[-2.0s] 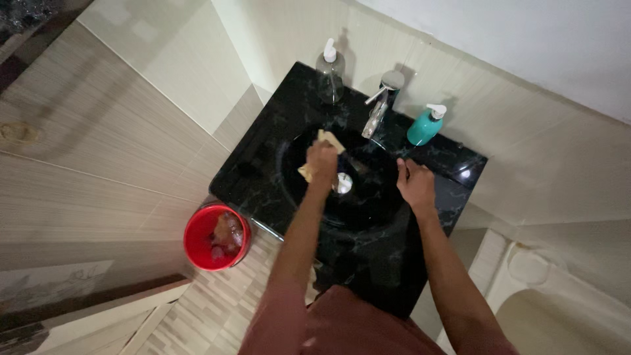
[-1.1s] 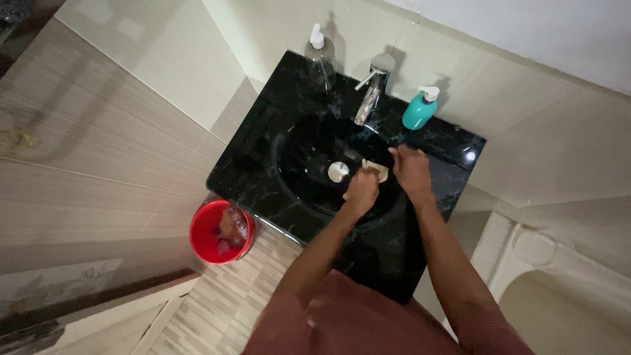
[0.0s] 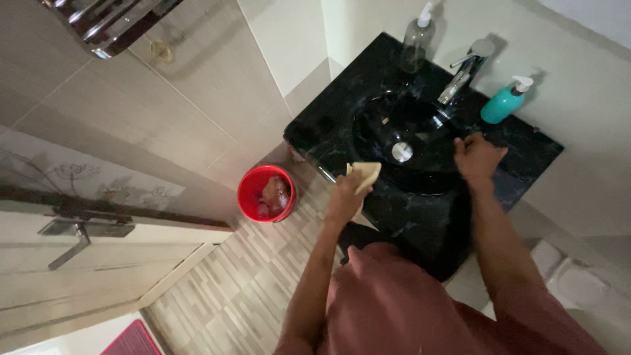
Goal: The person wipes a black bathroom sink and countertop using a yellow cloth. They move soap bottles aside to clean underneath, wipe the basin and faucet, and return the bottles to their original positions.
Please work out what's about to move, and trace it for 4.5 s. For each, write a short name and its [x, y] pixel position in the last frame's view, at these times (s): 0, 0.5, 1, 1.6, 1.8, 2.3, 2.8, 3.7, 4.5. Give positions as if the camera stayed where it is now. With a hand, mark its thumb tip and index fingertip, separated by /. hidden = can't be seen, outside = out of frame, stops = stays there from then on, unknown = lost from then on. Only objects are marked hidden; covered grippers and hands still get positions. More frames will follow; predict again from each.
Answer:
pale yellow cloth: [363, 179] [371, 145] [368, 70] [363, 66] [351, 88] [355, 104] [373, 91] [351, 103] [411, 112]
clear pump bottle: [417, 41] [417, 41] [417, 41] [417, 41] [417, 41] [417, 41] [417, 41] [417, 41] [406, 50]
left hand: [369, 189]/[365, 173] [367, 153]/[367, 131] [359, 83]/[362, 68] [353, 71]/[345, 51] [344, 87]/[344, 82] [349, 89]/[357, 93] [333, 70]/[331, 66] [330, 75]/[330, 80] [410, 59]/[395, 23]
right hand: [458, 142]/[467, 143] [375, 140]/[377, 140] [355, 101]/[364, 74] [353, 79]/[363, 59] [345, 103]/[352, 83] [368, 89]/[376, 90] [347, 94]/[354, 75] [326, 102]/[333, 89] [399, 114]/[408, 95]

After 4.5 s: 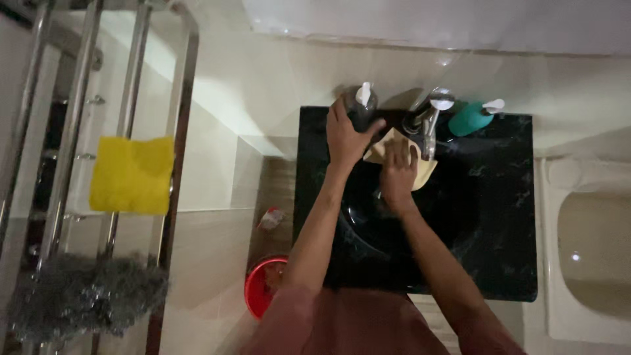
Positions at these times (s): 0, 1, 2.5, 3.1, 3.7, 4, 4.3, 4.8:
pale yellow cloth: [401, 158] [417, 139] [370, 186] [389, 164] [424, 211] [417, 211] [403, 192] [434, 225]
clear pump bottle: [362, 108] [344, 123] [342, 167] [345, 173] [402, 156] [471, 153] stops
left hand: [381, 122]/[343, 95] [364, 132]/[327, 114] [351, 163]/[313, 145] [355, 169]/[314, 148] [381, 146]/[342, 129] [364, 178]/[338, 168] [369, 232]/[354, 221] [367, 234]/[353, 218]
right hand: [389, 164]/[387, 144] [402, 136]/[404, 118] [366, 198]/[349, 186] [381, 172]/[368, 155] [420, 223]/[406, 204] [417, 221]/[400, 203] [383, 203]/[375, 182] [418, 243]/[399, 232]

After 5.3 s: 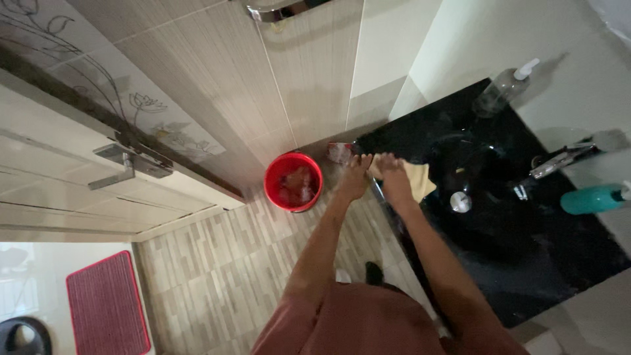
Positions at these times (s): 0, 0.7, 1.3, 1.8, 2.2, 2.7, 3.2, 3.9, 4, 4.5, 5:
pale yellow cloth: [405, 177] [391, 194] [382, 194] [377, 198] [377, 200] [379, 196] [382, 185] [378, 187] [377, 186] [383, 198] [383, 188]
left hand: [366, 174]/[370, 155] [378, 182]/[379, 180] [361, 170]/[373, 174] [368, 181]/[372, 178] [364, 180]/[367, 172] [363, 176]/[361, 173] [368, 175]/[362, 159] [367, 176]/[359, 163] [368, 174]/[358, 160] [380, 188]/[376, 186] [376, 176]/[363, 164]
right hand: [381, 180]/[379, 159] [397, 176]/[398, 168] [387, 179]/[390, 163] [383, 184]/[388, 166] [378, 191]/[384, 168] [385, 195]/[392, 176] [395, 174]/[402, 170] [390, 180]/[393, 170] [383, 183]/[391, 172] [393, 182]/[400, 166] [373, 198]/[387, 174]

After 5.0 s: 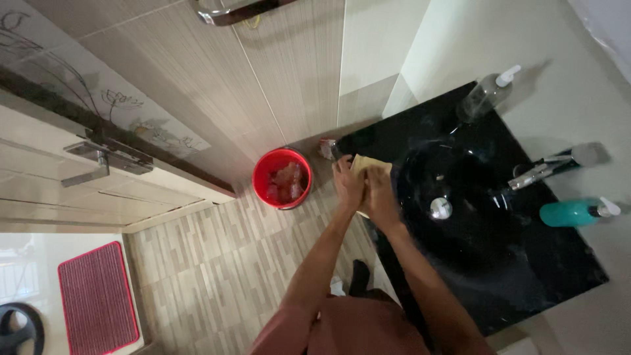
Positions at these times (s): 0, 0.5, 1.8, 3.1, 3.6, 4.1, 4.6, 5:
pale yellow cloth: [369, 180] [360, 184] [353, 169] [338, 166] [345, 163] [361, 197] [351, 162] [356, 181]
left hand: [363, 168]/[349, 156] [356, 172]/[348, 169] [348, 157]/[340, 154] [333, 156]/[327, 162] [342, 157]/[337, 158] [358, 180]/[352, 181] [352, 140]/[346, 142] [348, 164]/[347, 167]
right hand: [359, 190]/[372, 166] [361, 171]/[368, 151] [357, 173]/[357, 152] [346, 160]/[339, 147] [345, 166]/[348, 148] [369, 192]/[365, 172] [354, 154]/[361, 134] [361, 174]/[360, 155]

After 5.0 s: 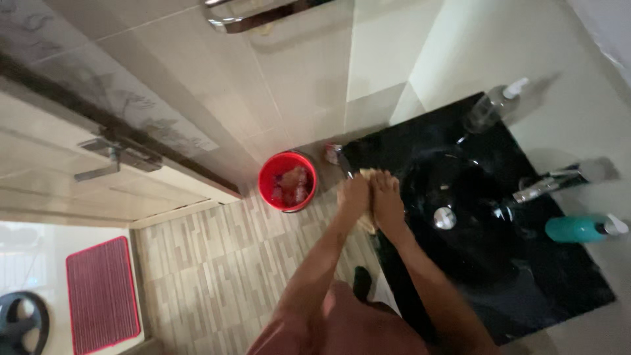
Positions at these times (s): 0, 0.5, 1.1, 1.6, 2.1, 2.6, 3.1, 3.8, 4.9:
pale yellow cloth: [370, 199] [375, 203] [353, 229] [341, 228] [364, 223] [392, 200] [385, 197] [369, 167] [368, 179]
left hand: [362, 183]/[361, 185] [372, 184]/[368, 182] [348, 213]/[345, 209] [333, 207]/[327, 212] [359, 209]/[349, 197] [380, 197]/[376, 180] [375, 182]/[367, 185] [357, 156]/[351, 162] [355, 174]/[351, 183]
right hand: [375, 193]/[374, 173] [381, 187]/[379, 169] [354, 211]/[350, 207] [340, 213]/[339, 207] [370, 205]/[382, 195] [381, 215]/[388, 195] [380, 202]/[384, 182] [376, 183]/[369, 159] [374, 200]/[369, 174]

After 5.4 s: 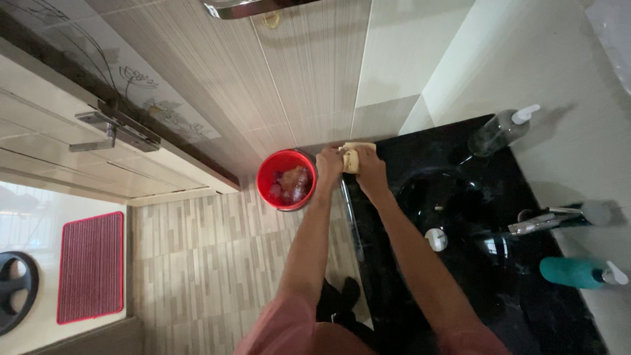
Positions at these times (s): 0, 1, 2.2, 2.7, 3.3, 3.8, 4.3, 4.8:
pale yellow cloth: [355, 157] [354, 190] [356, 179] [363, 218] [384, 162] [371, 173] [407, 119] [366, 209]
left hand: [344, 149]/[339, 152] [345, 173]/[341, 156] [333, 163]/[337, 154] [336, 165]/[339, 156] [361, 167]/[369, 144] [368, 153]/[366, 133] [372, 144]/[372, 130] [362, 159]/[371, 142]
right hand: [358, 167]/[357, 149] [359, 207]/[361, 183] [358, 189]/[362, 172] [361, 234]/[369, 213] [383, 175]/[392, 157] [371, 187]/[379, 168] [402, 132]/[412, 118] [361, 224]/[374, 202]

